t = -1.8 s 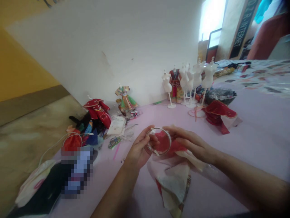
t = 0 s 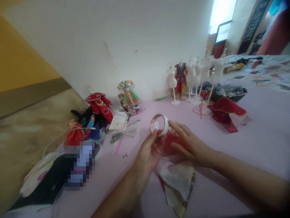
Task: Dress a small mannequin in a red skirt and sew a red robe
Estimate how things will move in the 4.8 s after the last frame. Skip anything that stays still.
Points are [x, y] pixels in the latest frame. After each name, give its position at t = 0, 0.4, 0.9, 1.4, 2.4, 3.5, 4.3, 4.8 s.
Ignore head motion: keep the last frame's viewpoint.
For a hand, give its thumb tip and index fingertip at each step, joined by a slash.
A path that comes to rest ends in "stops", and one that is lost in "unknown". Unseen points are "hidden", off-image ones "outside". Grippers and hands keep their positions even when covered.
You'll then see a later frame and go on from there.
white tape roll: [159, 125] [161, 126] [165, 129] [165, 129] [164, 127] [170, 128] [164, 129] [162, 129]
left hand: [157, 131]/[157, 130] [162, 131]/[162, 130] [166, 133]/[163, 133] [165, 133]/[163, 132] [166, 133]/[163, 132] [174, 143]/[172, 131] [167, 138]/[165, 140] [165, 138]/[165, 140]
right hand: [174, 144]/[169, 122] [177, 135]/[173, 128] [177, 133]/[176, 127] [176, 136]/[175, 124] [176, 132]/[176, 126] [182, 125]/[186, 126] [181, 130]/[183, 130] [208, 121]/[209, 117]

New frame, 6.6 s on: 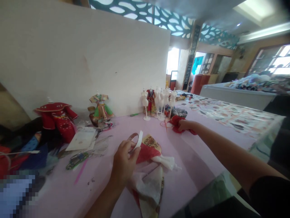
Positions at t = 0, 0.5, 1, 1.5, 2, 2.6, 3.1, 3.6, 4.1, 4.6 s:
white tape roll: [135, 141] [135, 141] [135, 141] [135, 141] [138, 143] [138, 144] [138, 146] [140, 151] stops
red-handled scissors: hidden hidden [174, 122] [166, 124] [151, 127] [150, 126] [159, 118] [161, 151] stops
red robe fabric with gold trim: [178, 124] [178, 124] [180, 129] stops
left hand: [138, 147]/[137, 150] [138, 147]/[136, 150] [137, 147]/[136, 150] [138, 148]/[137, 151] [142, 151]/[141, 153] [142, 151]/[140, 153] [145, 153]/[139, 136] [147, 157]/[141, 137] [148, 160]/[145, 140] [148, 159]/[145, 140]

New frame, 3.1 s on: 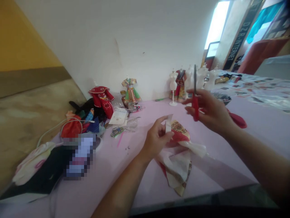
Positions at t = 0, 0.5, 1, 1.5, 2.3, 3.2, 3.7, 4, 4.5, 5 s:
white tape roll: [166, 127] [168, 131] [170, 132] [169, 131] [166, 130] [137, 136] stops
red-handled scissors: [195, 99] [193, 134] [192, 133] [192, 133] [197, 128] [193, 133] [194, 131] [205, 128] [224, 123] [224, 123]
small piece of white tape: hidden hidden hidden hidden [182, 122] [177, 128] [171, 128] [175, 130] [180, 124] [187, 125]
left hand: [174, 134]/[168, 118] [177, 137]/[171, 118] [179, 140]/[174, 121] [179, 139]/[175, 122] [173, 135]/[168, 118] [164, 132]/[167, 122] [170, 131]/[171, 132] [172, 131]/[171, 130] [185, 133]/[182, 125] [185, 135]/[182, 129]
right hand: [186, 111]/[187, 94] [190, 144]/[180, 132] [192, 145]/[179, 132] [192, 144]/[180, 132] [196, 138]/[186, 122] [190, 140]/[183, 129] [198, 135]/[193, 123] unknown

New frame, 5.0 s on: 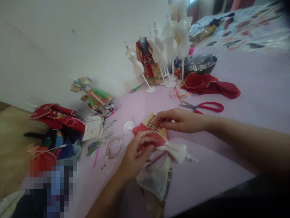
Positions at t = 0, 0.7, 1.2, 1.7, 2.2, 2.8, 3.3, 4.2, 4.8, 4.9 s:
small piece of white tape: [155, 129] [158, 135] [159, 136] [160, 139] [160, 136] [161, 138] [161, 138] [161, 139] [159, 140] [160, 141]
left hand: [154, 145]/[152, 134] [150, 142]/[153, 137] [149, 137]/[150, 132] [154, 137]/[152, 140] [156, 135]/[153, 137] [158, 135]/[155, 137] [158, 136]/[154, 137] [160, 135]/[152, 139] [153, 133]/[151, 137] [157, 137]/[157, 138]
right hand: [161, 126]/[156, 129] [162, 133]/[165, 132] [165, 137]/[168, 136] [166, 140]/[169, 139] [161, 120]/[161, 121] [162, 121]/[164, 124] [163, 130]/[167, 130] [164, 137]/[171, 136] [159, 137]/[169, 137] [159, 139]/[170, 140]

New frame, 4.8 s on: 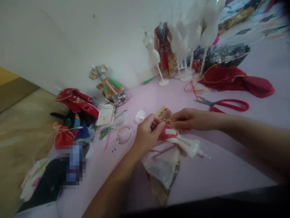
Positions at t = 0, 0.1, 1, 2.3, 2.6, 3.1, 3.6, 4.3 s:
small piece of white tape: [171, 131] [171, 132] [169, 132] [169, 132] [169, 135] hidden hidden [161, 123]
small white mannequin: [187, 145] [187, 145] [187, 145] [183, 151] [185, 157] [174, 135] [171, 133] [166, 131]
red and cream patterned skirt: [163, 151] [164, 151] [163, 152] [162, 154] [162, 157] [161, 152] stops
left hand: [165, 124]/[162, 127] [168, 128]/[169, 129] [166, 127]/[168, 130] [167, 128]/[168, 131] [174, 148]/[173, 133] [168, 131]/[165, 122] [168, 131]/[160, 129] [156, 124]/[160, 124]
right hand: [171, 128]/[181, 130] [170, 130]/[181, 132] [178, 135]/[184, 137] [177, 130]/[183, 133] [174, 133]/[173, 134] [171, 140]/[164, 126] [169, 137]/[166, 129] [172, 137]/[169, 136]

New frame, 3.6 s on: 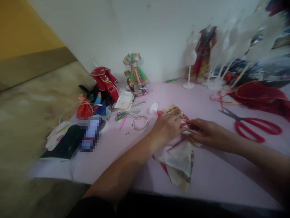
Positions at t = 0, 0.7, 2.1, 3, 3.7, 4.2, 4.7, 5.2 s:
small white mannequin: [189, 133] [185, 129] [187, 125] [186, 122] [186, 122] [192, 127] [194, 125] [193, 129]
red and cream patterned skirt: [176, 145] [175, 144] [180, 139] [182, 138] [182, 138] [183, 141] stops
left hand: [189, 129]/[179, 126] [177, 120]/[180, 121] [185, 136]/[182, 117] [191, 140]/[182, 118] [191, 136]/[179, 119] [184, 121]/[184, 117] [185, 124]/[185, 122] [181, 121]/[180, 122]
right hand: [188, 135]/[184, 127] [191, 136]/[187, 134] [192, 130]/[183, 116] unknown

